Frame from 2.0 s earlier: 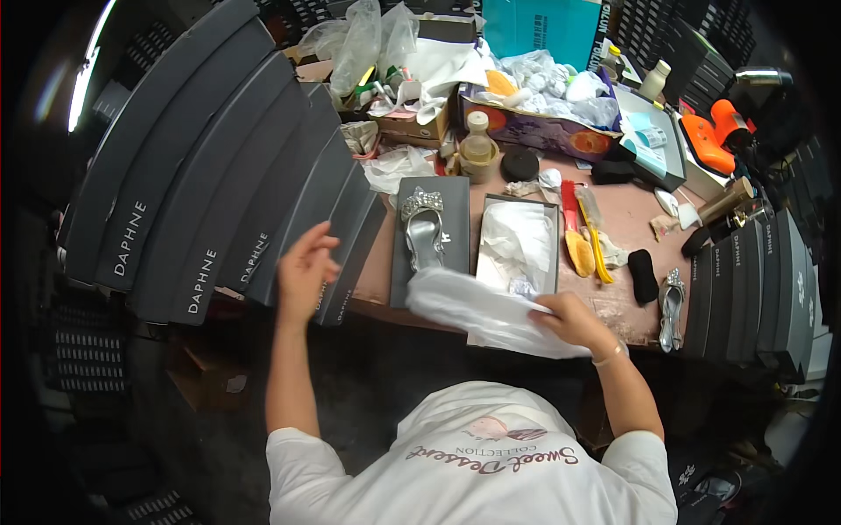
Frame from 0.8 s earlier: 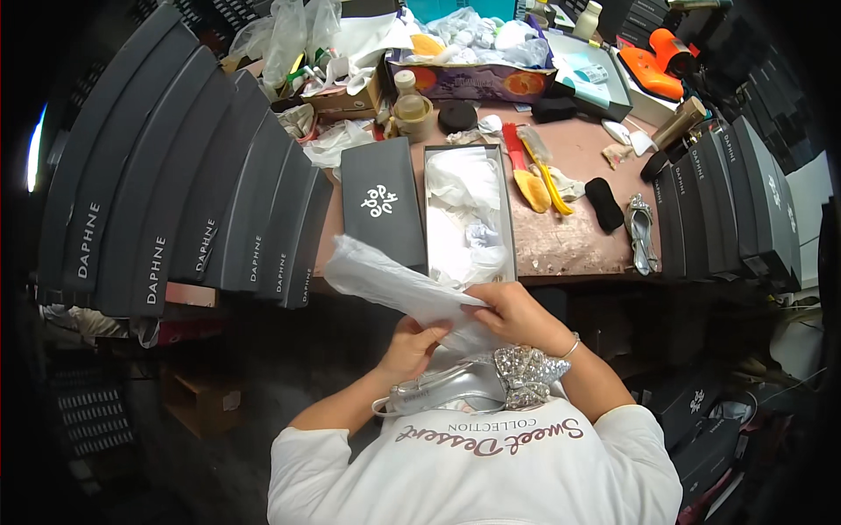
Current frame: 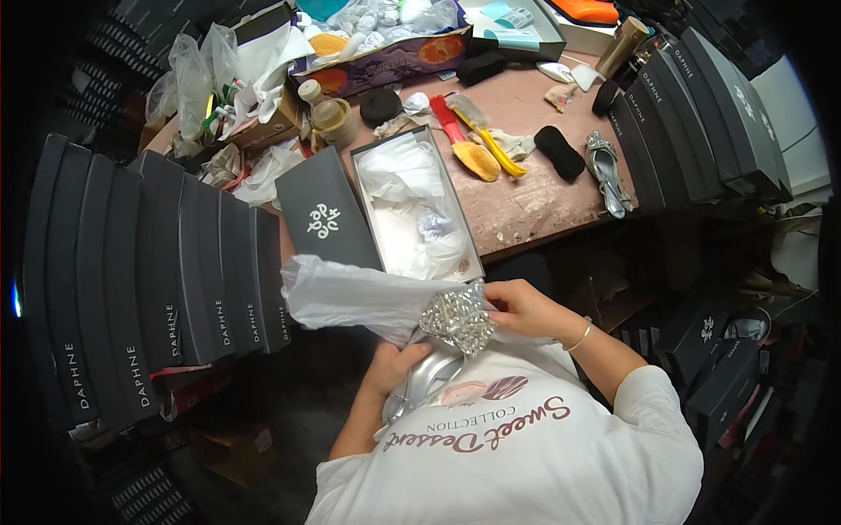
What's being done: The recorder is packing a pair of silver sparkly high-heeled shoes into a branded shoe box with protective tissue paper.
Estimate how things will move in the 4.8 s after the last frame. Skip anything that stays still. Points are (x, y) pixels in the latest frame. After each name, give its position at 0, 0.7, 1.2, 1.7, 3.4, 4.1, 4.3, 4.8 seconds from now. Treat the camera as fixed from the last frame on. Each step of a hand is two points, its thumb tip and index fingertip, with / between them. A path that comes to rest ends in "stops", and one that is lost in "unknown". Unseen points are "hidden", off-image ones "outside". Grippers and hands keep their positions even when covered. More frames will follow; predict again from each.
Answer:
silver sparkly high-heeled shoe: (436, 354) (389, 336) (402, 340) (410, 338) (414, 317) (420, 321) (423, 312) (409, 319)
translucent white tissue sheet: (388, 304) (375, 298) (366, 303) (397, 300) (367, 263) (392, 286) (398, 274) (379, 280)
left hand: (426, 347)/(427, 314) (376, 335)/(382, 305) (387, 338)/(388, 299) (400, 319)/(390, 279) (391, 290)/(358, 270) (411, 297)/(372, 266) (414, 297)/(378, 262) (400, 300)/(360, 264)
right hand: (481, 317)/(474, 307) (473, 311)/(460, 303) (442, 292)/(438, 283) (419, 285)/(384, 272) (372, 276)/(377, 268) (457, 338)/(434, 312) (435, 330)/(436, 325) (417, 286)/(395, 262)

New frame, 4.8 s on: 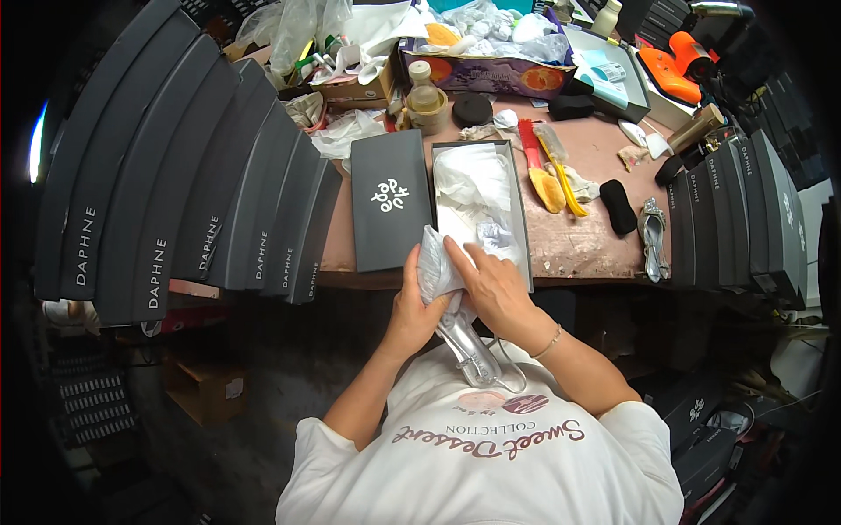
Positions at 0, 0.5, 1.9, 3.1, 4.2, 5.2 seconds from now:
silver sparkly high-heeled shoe: (453, 312) (447, 323) (350, 203) stops
translucent white tissue sheet: (439, 266) (428, 269) (358, 169) stops
translucent white tissue sheet: (494, 238) (494, 238) (468, 230) (448, 286) (455, 277) (501, 1)
left hand: (445, 293)/(418, 247) (446, 294)/(412, 254) (405, 244)/(419, 236) (348, 266)/(341, 265) (347, 274)/(352, 258) (467, 32)/(479, 0)
right hand: (467, 284)/(457, 255) (447, 284)/(451, 252) (517, 223)/(515, 206) (550, 292)/(546, 287) (573, 246)/(575, 232) (573, 54)/(577, 34)

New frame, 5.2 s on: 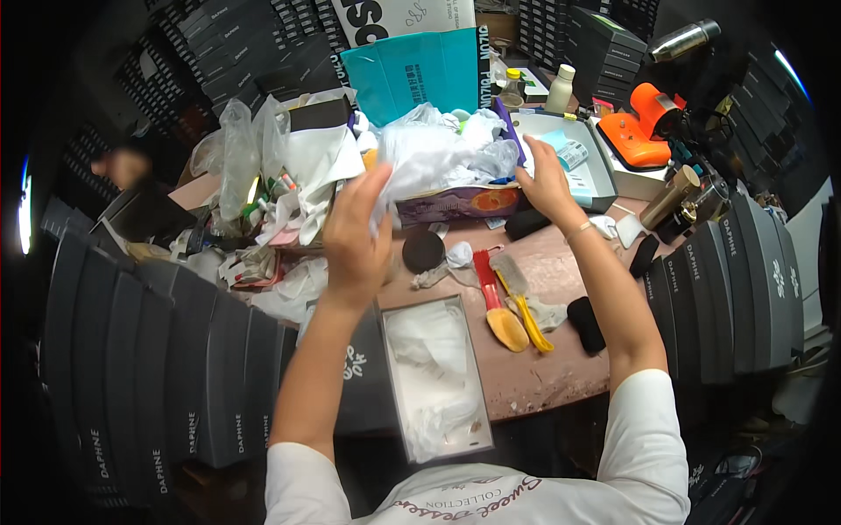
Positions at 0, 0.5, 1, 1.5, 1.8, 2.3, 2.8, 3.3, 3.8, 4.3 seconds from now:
translucent white tissue sheet: (414, 157) (404, 154) (389, 166) stops
translucent white tissue sheet: (495, 157) (496, 118) (488, 292) (473, 428) (478, 423) (457, 431) (435, 425) (439, 425) (437, 423) (418, 430)
left hand: (381, 208)/(385, 168) (428, 158)/(405, 158) (446, 298)/(448, 288) (385, 458)/(392, 454) (444, 482)/(436, 470) (384, 475)/(382, 470) (341, 435)/(337, 431) (348, 449)/(340, 446) (340, 437)/(342, 429) (335, 430)/(337, 424)
right hand: (520, 168)/(523, 140) (528, 105)/(524, 101) (544, 270)/(543, 257) (543, 377)/(540, 372) (533, 384)/(530, 381) (546, 360)/(543, 364) (516, 413)/(513, 393) (525, 395)/(529, 380) (548, 405)/(549, 382) (523, 447)/(534, 439)

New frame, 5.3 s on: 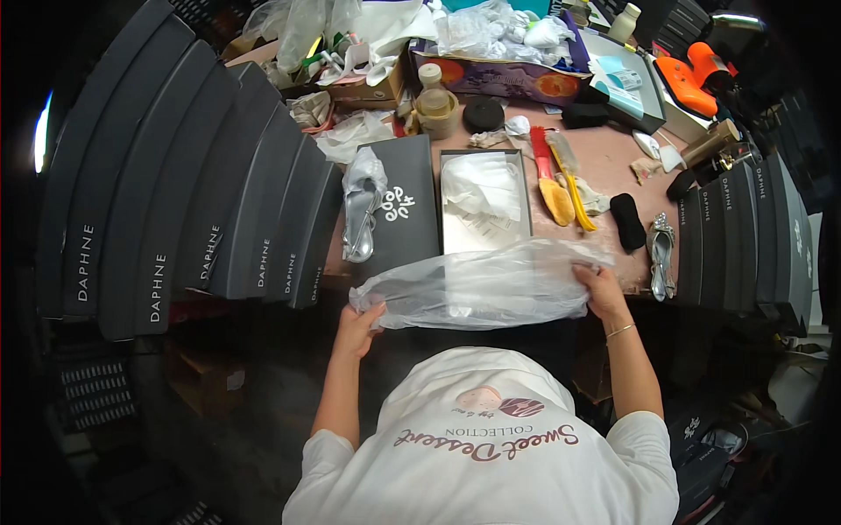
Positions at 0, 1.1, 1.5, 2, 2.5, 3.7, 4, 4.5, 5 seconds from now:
translucent white tissue sheet: (476, 286) (493, 305) (495, 297) (502, 297) (504, 303) (482, 294) (465, 260) (465, 259) (439, 246)
left hand: (379, 306)/(379, 292) (373, 299)/(389, 292) (395, 321)/(403, 308) (405, 309)/(406, 305) (405, 344)/(404, 310) (388, 279)/(395, 267) (332, 253)/(362, 205) (423, 233)/(427, 219) (395, 211)/(388, 200)
right hand: (574, 269)/(570, 260) (603, 263)/(596, 259) (598, 268)/(590, 263) (597, 265)/(590, 267) (601, 256)/(595, 255) (522, 273)/(511, 240) (500, 260)/(502, 262) (498, 270)/(505, 257) (575, 343)/(581, 324)

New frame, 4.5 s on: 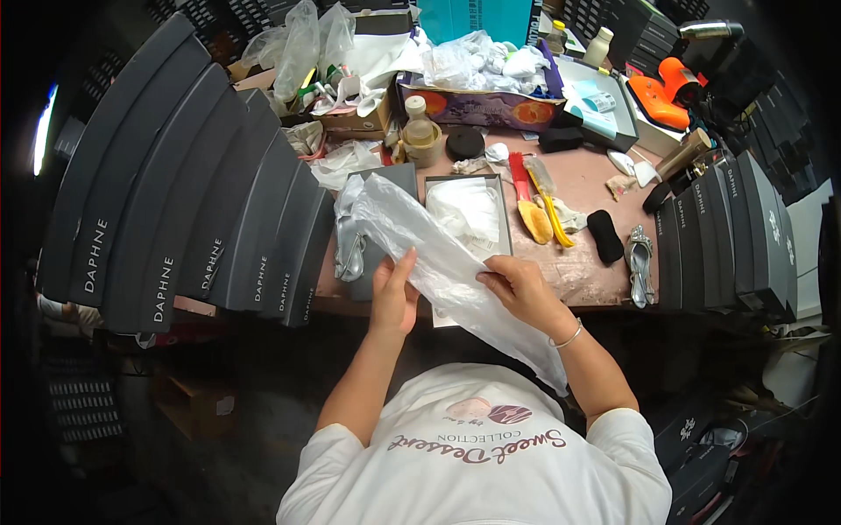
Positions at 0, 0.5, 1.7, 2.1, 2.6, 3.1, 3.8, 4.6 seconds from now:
silver sparkly high-heeled shoe: (639, 265) (639, 265) (630, 250) (510, 280) (450, 398) (460, 389) (451, 364) (432, 376)
translucent white tissue sheet: (449, 276) (425, 265) (634, 295) (575, 270) (408, 312) (411, 335) (433, 333) (466, 335)
left hand: (410, 252)/(413, 240) (384, 232)/(378, 223) (541, 285)/(542, 277) (497, 268)/(515, 267) (425, 361)/(469, 346) (444, 353)/(452, 335) (449, 349)/(455, 332) (424, 357)/(444, 315)
right hand: (481, 284)/(486, 272) (559, 353)/(564, 336) (638, 292)/(638, 285) (588, 302)/(590, 286) (471, 345)/(442, 316) (488, 345)/(488, 341) (495, 308)/(480, 288) (466, 371)/(450, 359)

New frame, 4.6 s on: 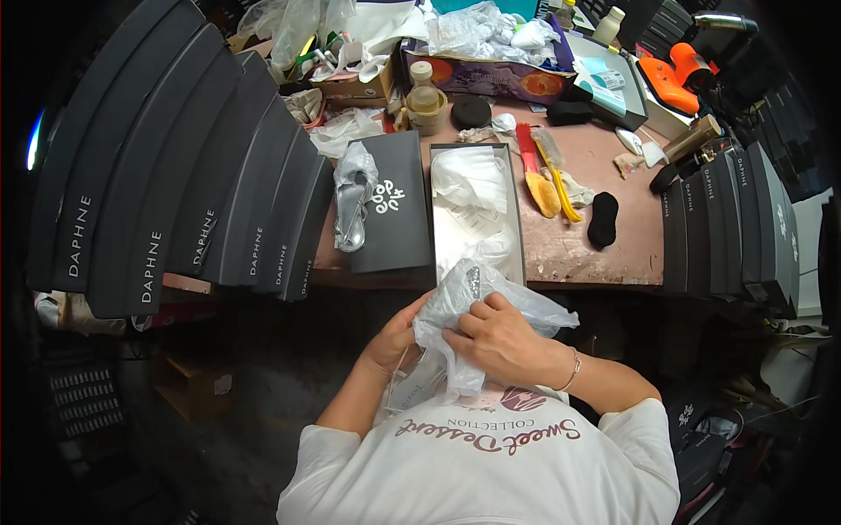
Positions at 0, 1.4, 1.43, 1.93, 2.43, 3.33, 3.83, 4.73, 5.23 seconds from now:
silver sparkly high-heeled shoe: (438, 352) (434, 307) (437, 307) (446, 306) (434, 321) (433, 321) (441, 247) (562, 218) (562, 218)
translucent white tissue sheet: (473, 308) (451, 271) (448, 270) (445, 270) (431, 284) (419, 274) (407, 229) (550, 196) (550, 196)
white fabric dust bag: (484, 249) (484, 249) (484, 249) (484, 249) (484, 249) (484, 249) (484, 249) (452, 241) (473, 204)
left hand: (430, 332)/(449, 287) (421, 290)/(411, 251) (425, 290)/(414, 252) (447, 289)/(429, 248) (434, 301)/(410, 256) (430, 302)/(407, 259) (422, 262)/(375, 214) (368, 190)/(370, 186) (480, 237)/(463, 196)
right hand: (473, 347)/(456, 333) (470, 254)/(482, 252) (460, 261)/(471, 258) (444, 342)/(429, 317) (449, 359)/(435, 338) (439, 302)/(441, 264) (459, 331)/(455, 270) (524, 237)/(540, 241) (506, 206)/(503, 165)

